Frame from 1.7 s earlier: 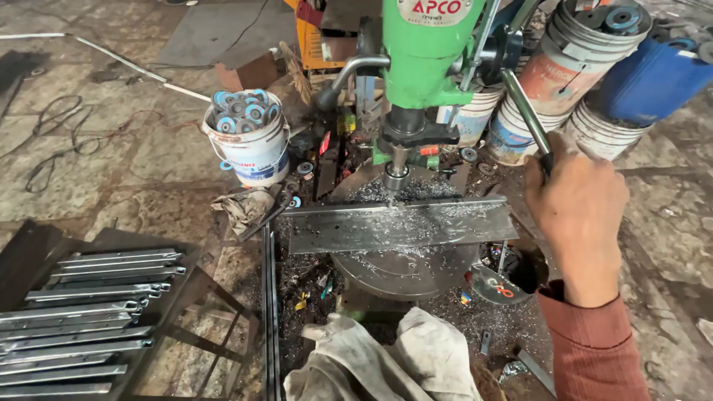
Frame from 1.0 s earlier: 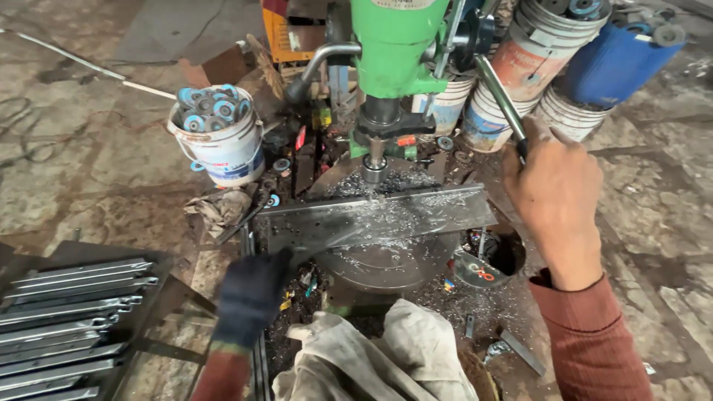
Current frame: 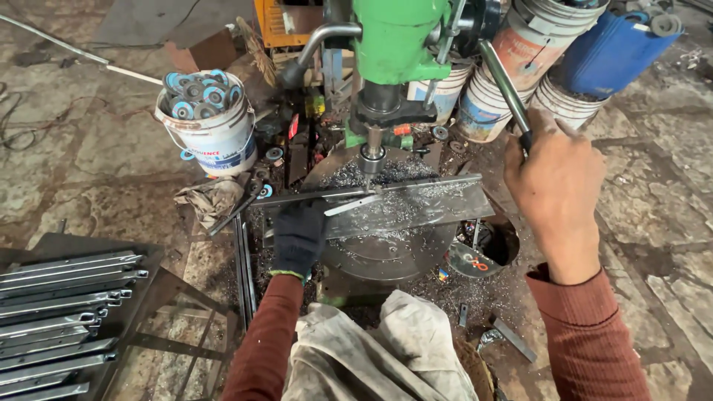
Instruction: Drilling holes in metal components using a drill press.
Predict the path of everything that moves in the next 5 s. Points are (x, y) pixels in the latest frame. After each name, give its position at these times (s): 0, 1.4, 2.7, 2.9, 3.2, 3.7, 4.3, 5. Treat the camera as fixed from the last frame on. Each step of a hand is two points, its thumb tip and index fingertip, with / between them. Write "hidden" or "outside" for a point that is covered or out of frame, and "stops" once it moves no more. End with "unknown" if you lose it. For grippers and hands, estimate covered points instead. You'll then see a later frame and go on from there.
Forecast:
drill press feed lever: (506, 87) (501, 85) (480, 103) (476, 102) (481, 93) (505, 87) (502, 92) (509, 96)
square metal tube: (325, 214) (326, 201) (323, 199) (325, 198) (324, 198) (333, 205) (351, 211) (361, 208)
left hand: (329, 217)/(326, 203) (342, 204)/(335, 187) (341, 203)/(339, 199) (341, 201)/(340, 197) (338, 201)/(335, 200) (327, 207)/(324, 195) (349, 218)/(348, 207) (349, 216)/(348, 210)
right hand: (510, 140)/(527, 115) (510, 136)/(526, 123) (477, 149)/(488, 149) (472, 145)/(482, 143) (485, 142)/(499, 139) (507, 136)/(530, 130) (507, 140)/(527, 135) (513, 144)/(537, 141)

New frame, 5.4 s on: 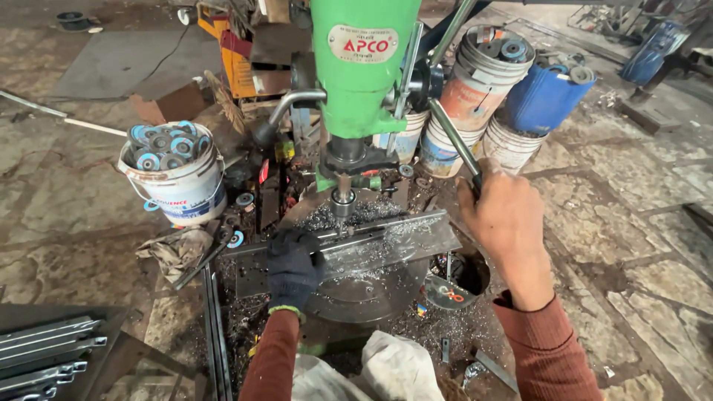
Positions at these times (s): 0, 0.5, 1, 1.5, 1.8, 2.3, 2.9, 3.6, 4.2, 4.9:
drill press feed lever: (455, 139) (453, 135) (449, 134) (446, 133) (444, 132) (441, 139) (444, 135) (430, 150) (445, 136) (450, 136)
right hand: (460, 182)/(481, 176) (455, 179)/(479, 178) (452, 177)/(479, 181) (450, 178)/(477, 182) (448, 178)/(475, 184) (442, 185)/(465, 178) (446, 183)/(468, 176) (429, 188)/(441, 188) (455, 176)/(469, 173) (460, 174)/(473, 170)

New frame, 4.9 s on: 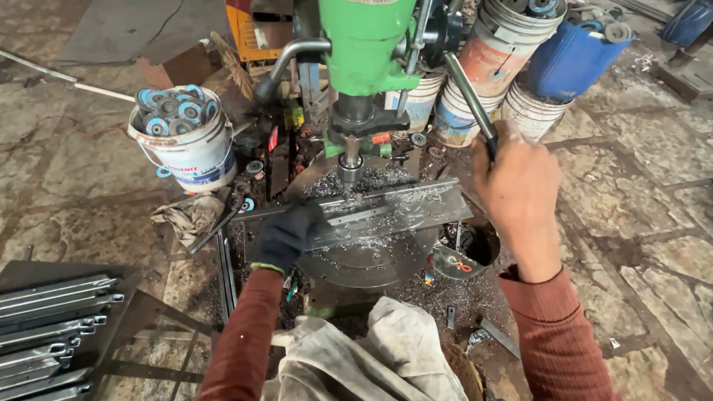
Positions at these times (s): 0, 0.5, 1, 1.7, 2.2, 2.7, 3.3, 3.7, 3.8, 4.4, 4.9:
drill press feed lever: (470, 99) (470, 98) (472, 102) (460, 112) (473, 102) (471, 101) (461, 111) (470, 104) stops
square metal tube: (336, 221) (317, 215) (315, 213) (314, 214) (314, 219) (338, 208) (338, 209) (337, 211) (337, 212) (333, 219) (224, 275)
left hand: (317, 220)/(316, 215) (309, 221)/(296, 204) (318, 214)/(311, 205) (316, 217)/(312, 211) (302, 228)/(297, 207) (328, 218)/(327, 201) (331, 216)/(326, 201) (331, 216)/(326, 203) (330, 218)/(326, 205) (321, 225)/(309, 211) (201, 290)/(178, 281)
right hand: (478, 142)/(493, 137) (478, 143)/(495, 136) (479, 147)/(497, 138) (465, 164)/(478, 152) (480, 142)/(498, 137) (479, 147)/(496, 137) (464, 159)/(479, 148) (479, 147)/(492, 136) (481, 145)/(493, 136) (482, 145)/(495, 133) (483, 145)/(500, 130)

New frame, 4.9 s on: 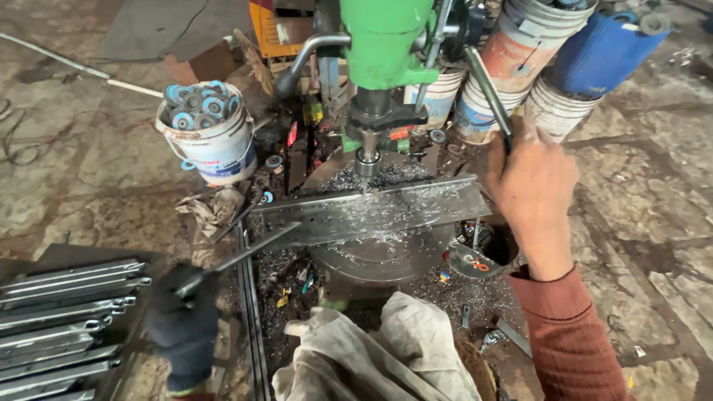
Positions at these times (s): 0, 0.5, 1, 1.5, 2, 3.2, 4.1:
drill press feed lever: (488, 91) (487, 90) (486, 91) (481, 93) (471, 107) (491, 88) (488, 89)
square metal tube: (239, 257) (313, 221) (322, 204) (325, 203) (328, 205) (330, 223) (323, 207)
left hand: (218, 271)/(197, 261) (363, 223)/(366, 217) (333, 209)/(328, 201) (335, 209)/(335, 205) (340, 208)/(340, 201) (346, 212)/(342, 210) (347, 209)/(343, 202)
right hand: (497, 136)/(515, 121) (495, 136)/(513, 121) (492, 140)/(508, 127) (491, 140)/(507, 127) (474, 155)/(487, 141) (502, 129)/(513, 122) (499, 130)/(510, 124)

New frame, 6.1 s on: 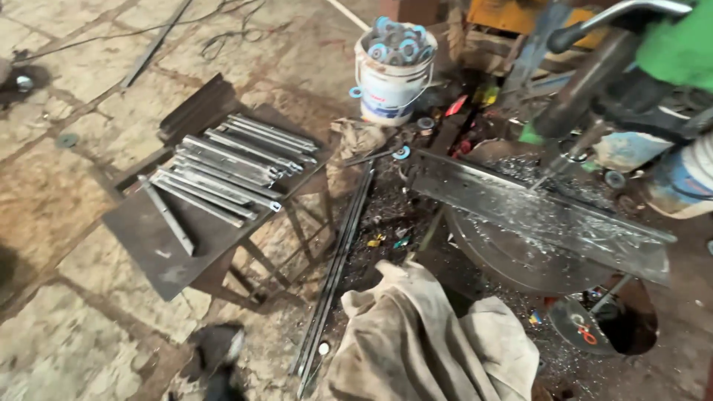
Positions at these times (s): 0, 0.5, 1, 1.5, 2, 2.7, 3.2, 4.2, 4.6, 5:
square metal tube: (166, 215) (166, 215) (321, 204) (463, 193) (479, 193) stops
left hand: (246, 355)/(242, 336) (181, 239)/(169, 240) (218, 228)/(214, 213) (433, 190)/(443, 180) (461, 184)/(464, 175) (467, 196)/(469, 185) (462, 195)/(465, 185) (462, 188)/(465, 183) (461, 184)/(462, 175) (460, 181)/(461, 171)

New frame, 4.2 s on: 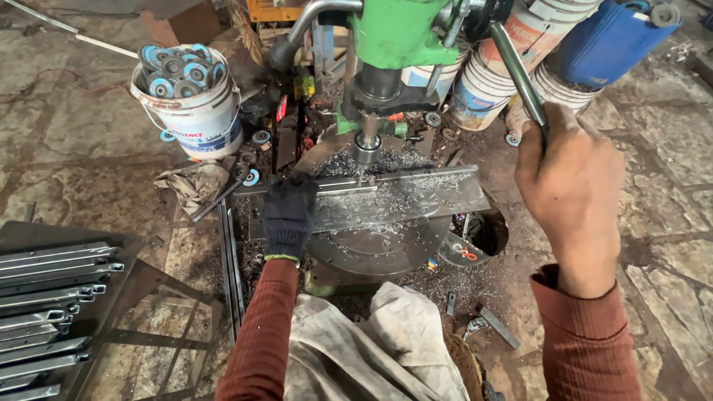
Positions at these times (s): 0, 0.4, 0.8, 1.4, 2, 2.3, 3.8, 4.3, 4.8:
drill press feed lever: (518, 76) (517, 74) (520, 72) (502, 86) (515, 83) (516, 78) (515, 78) (514, 79) (504, 87)
right hand: (531, 124)/(542, 119) (531, 125)/(541, 114) (536, 120)/(544, 121) (511, 140)/(521, 127) (527, 132)/(539, 120) (530, 129)/(539, 118) (529, 130)/(541, 120) (527, 130)/(539, 122) (508, 142)/(517, 131)

